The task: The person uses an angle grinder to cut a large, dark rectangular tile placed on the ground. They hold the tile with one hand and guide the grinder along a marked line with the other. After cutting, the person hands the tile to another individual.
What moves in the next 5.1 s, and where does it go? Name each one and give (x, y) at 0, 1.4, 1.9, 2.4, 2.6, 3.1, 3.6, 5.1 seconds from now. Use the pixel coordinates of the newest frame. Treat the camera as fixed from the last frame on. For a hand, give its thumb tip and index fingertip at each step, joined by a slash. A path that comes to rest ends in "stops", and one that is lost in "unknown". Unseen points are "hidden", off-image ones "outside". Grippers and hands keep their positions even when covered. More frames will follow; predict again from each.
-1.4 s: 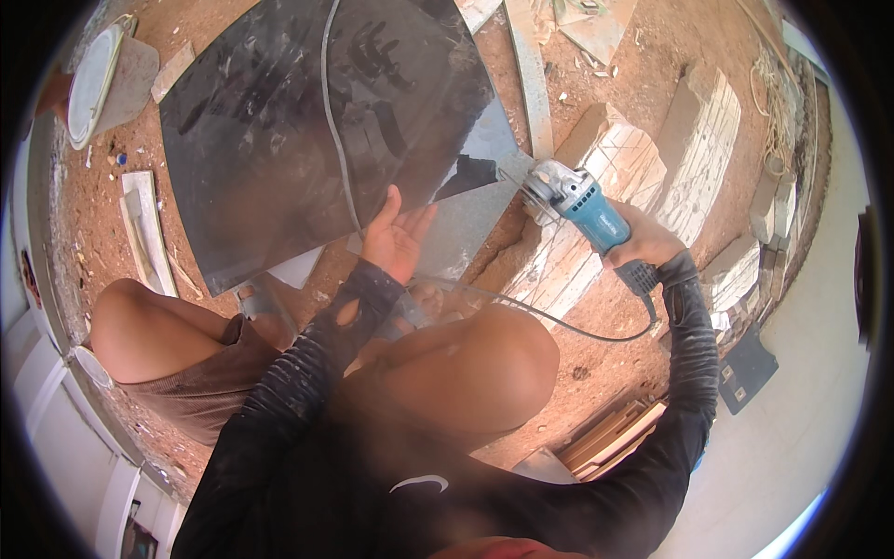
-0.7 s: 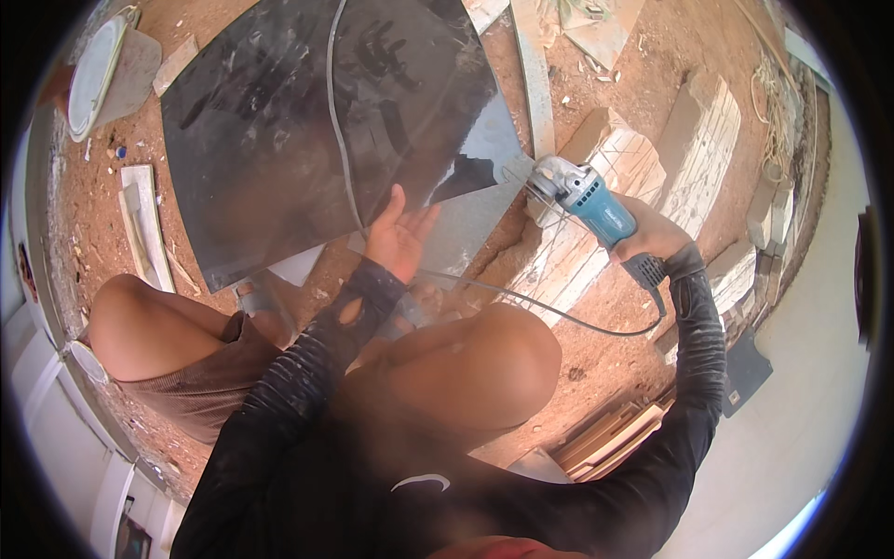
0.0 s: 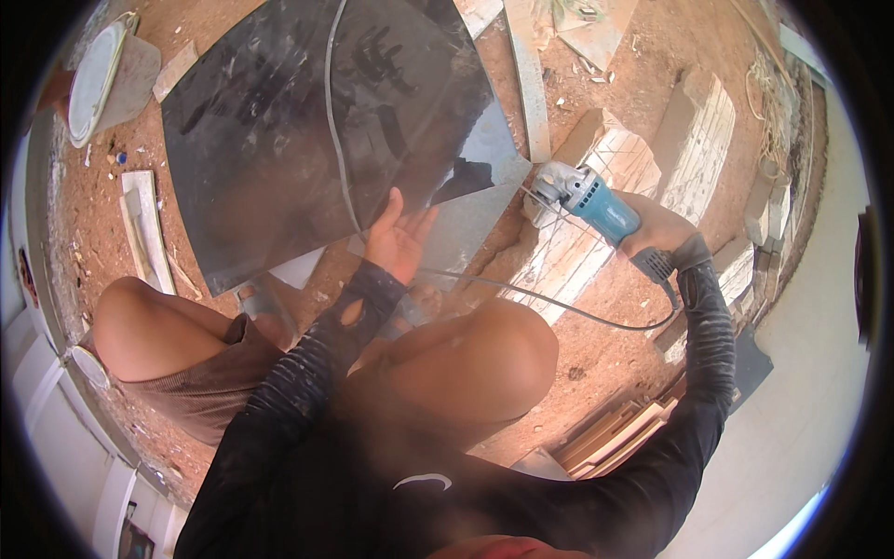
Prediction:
teal angle grinder: (601, 210) (575, 240) (574, 239) (572, 238) (573, 238) (575, 236) (574, 236) (583, 232)
right hand: (622, 259)/(595, 205) (575, 286)/(566, 242) (573, 284)/(565, 238) (572, 284)/(563, 238) (571, 285)/(562, 237) (574, 284)/(566, 233) (575, 285)/(568, 236) (586, 280)/(574, 232)

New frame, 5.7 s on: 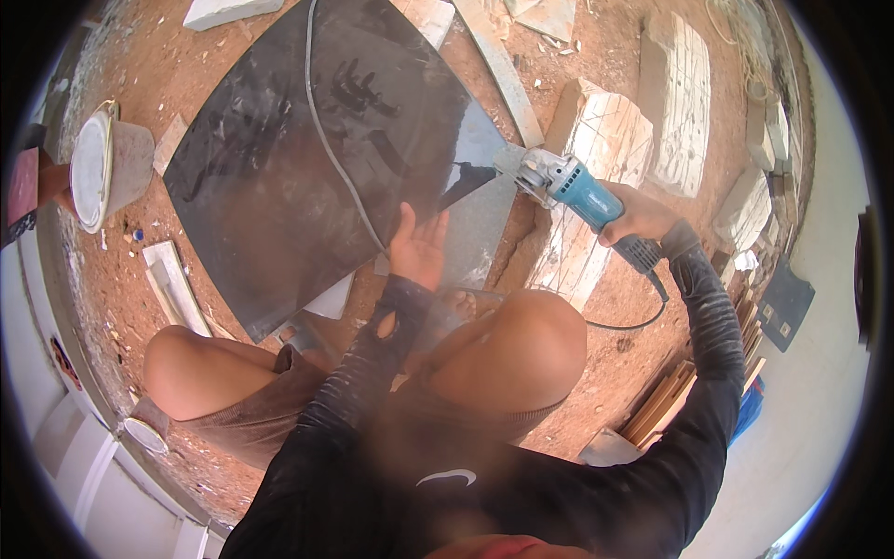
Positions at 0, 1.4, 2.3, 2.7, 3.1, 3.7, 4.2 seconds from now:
teal angle grinder: (588, 200) (592, 188) (571, 231) (567, 224) stops
right hand: (605, 242)/(581, 199) (619, 231)/(589, 194) (571, 275)/(562, 236) (568, 269)/(558, 230) stops

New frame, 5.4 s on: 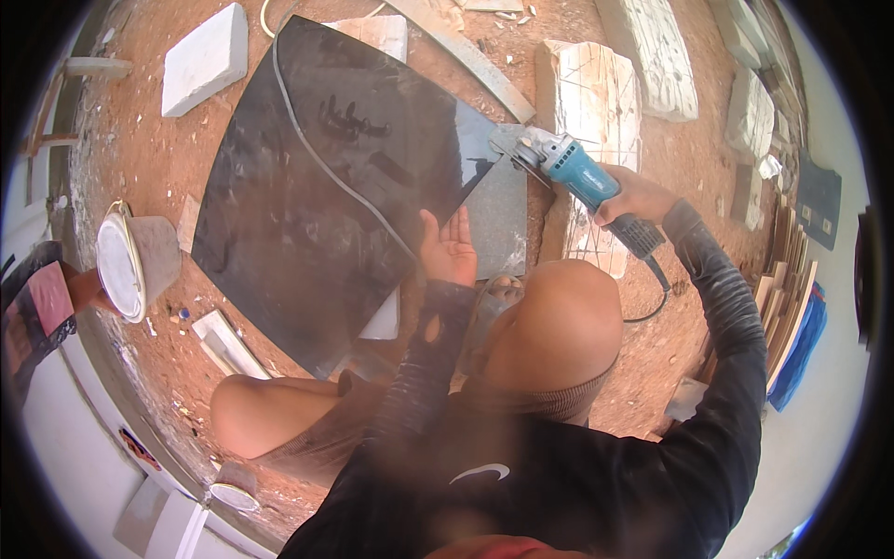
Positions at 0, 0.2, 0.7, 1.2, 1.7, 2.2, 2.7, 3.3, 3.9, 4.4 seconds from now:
teal angle grinder: (583, 176) (585, 171) (589, 165) (591, 159) (592, 154) (598, 151) (582, 186) (576, 185) stops
right hand: (599, 221)/(580, 186) (607, 216)/(581, 177) (614, 206)/(586, 169) (618, 201)/(591, 165) (617, 194)/(590, 159) (627, 189)/(597, 156) (596, 228)/(576, 189) stops

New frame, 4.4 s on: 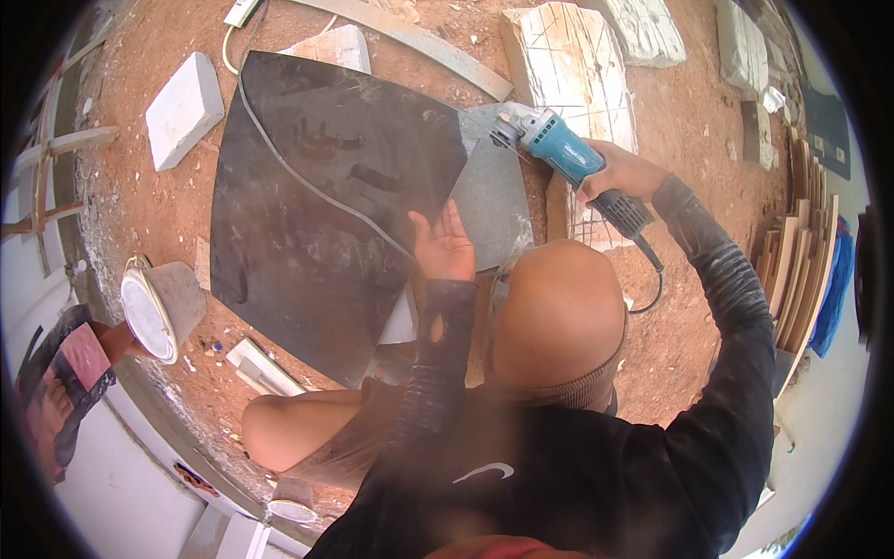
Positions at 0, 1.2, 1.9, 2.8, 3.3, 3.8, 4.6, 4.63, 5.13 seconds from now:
teal angle grinder: (566, 151) (565, 148) (565, 147) (566, 156) (567, 153) (565, 155) (579, 142) (579, 140) (573, 113)
right hand: (586, 198)/(562, 162) (585, 194)/(566, 161) (587, 194)/(565, 159) (582, 193)/(568, 163) (581, 193)/(566, 162) (581, 196)/(565, 162) (603, 185)/(578, 149) (605, 183)/(579, 146) (617, 143)/(578, 122)

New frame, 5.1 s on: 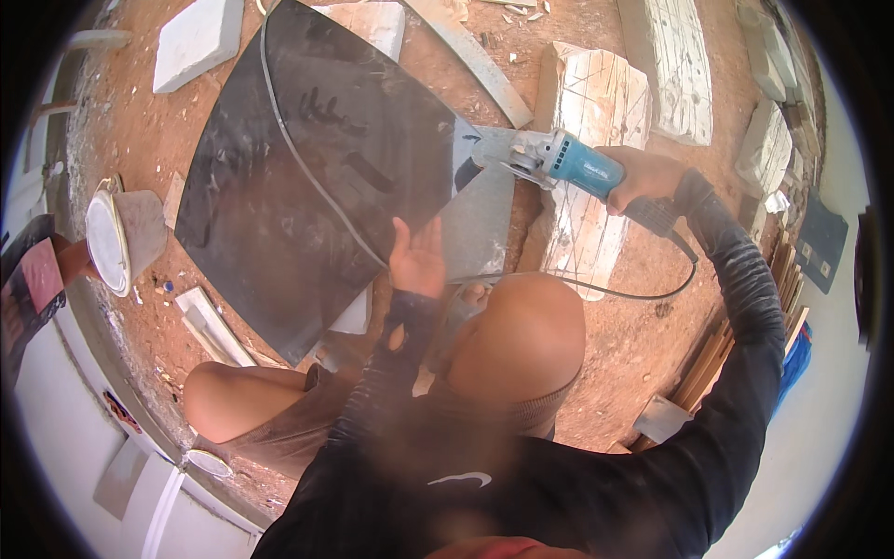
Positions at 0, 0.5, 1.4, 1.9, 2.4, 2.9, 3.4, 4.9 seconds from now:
teal angle grinder: (585, 166) (580, 158) (577, 154) (578, 151) (580, 150) (574, 146) stops
right hand: (618, 211)/(586, 174) (617, 197)/(584, 168) (616, 193)/(583, 166) (617, 188)/(586, 164) (620, 186)/(589, 164) (614, 181)/(587, 161) (617, 179)/(584, 159) (609, 181)/(584, 161)

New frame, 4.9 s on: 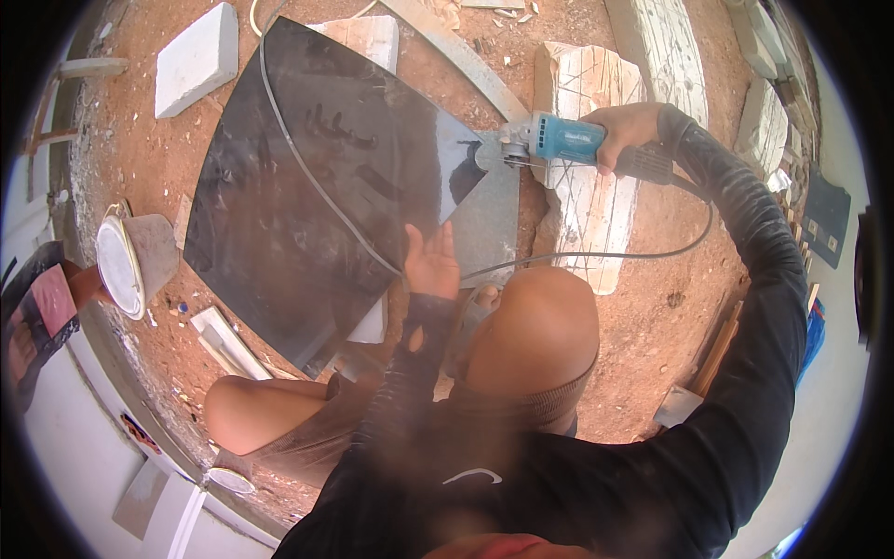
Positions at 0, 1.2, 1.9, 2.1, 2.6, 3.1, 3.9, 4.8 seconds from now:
right hand: (610, 174)/(584, 157) (605, 180)/(587, 165) (601, 186)/(586, 170) (599, 182)/(587, 166) (601, 191)/(586, 174) (602, 188)/(583, 167) (608, 187)/(585, 162) (612, 190)/(591, 165)

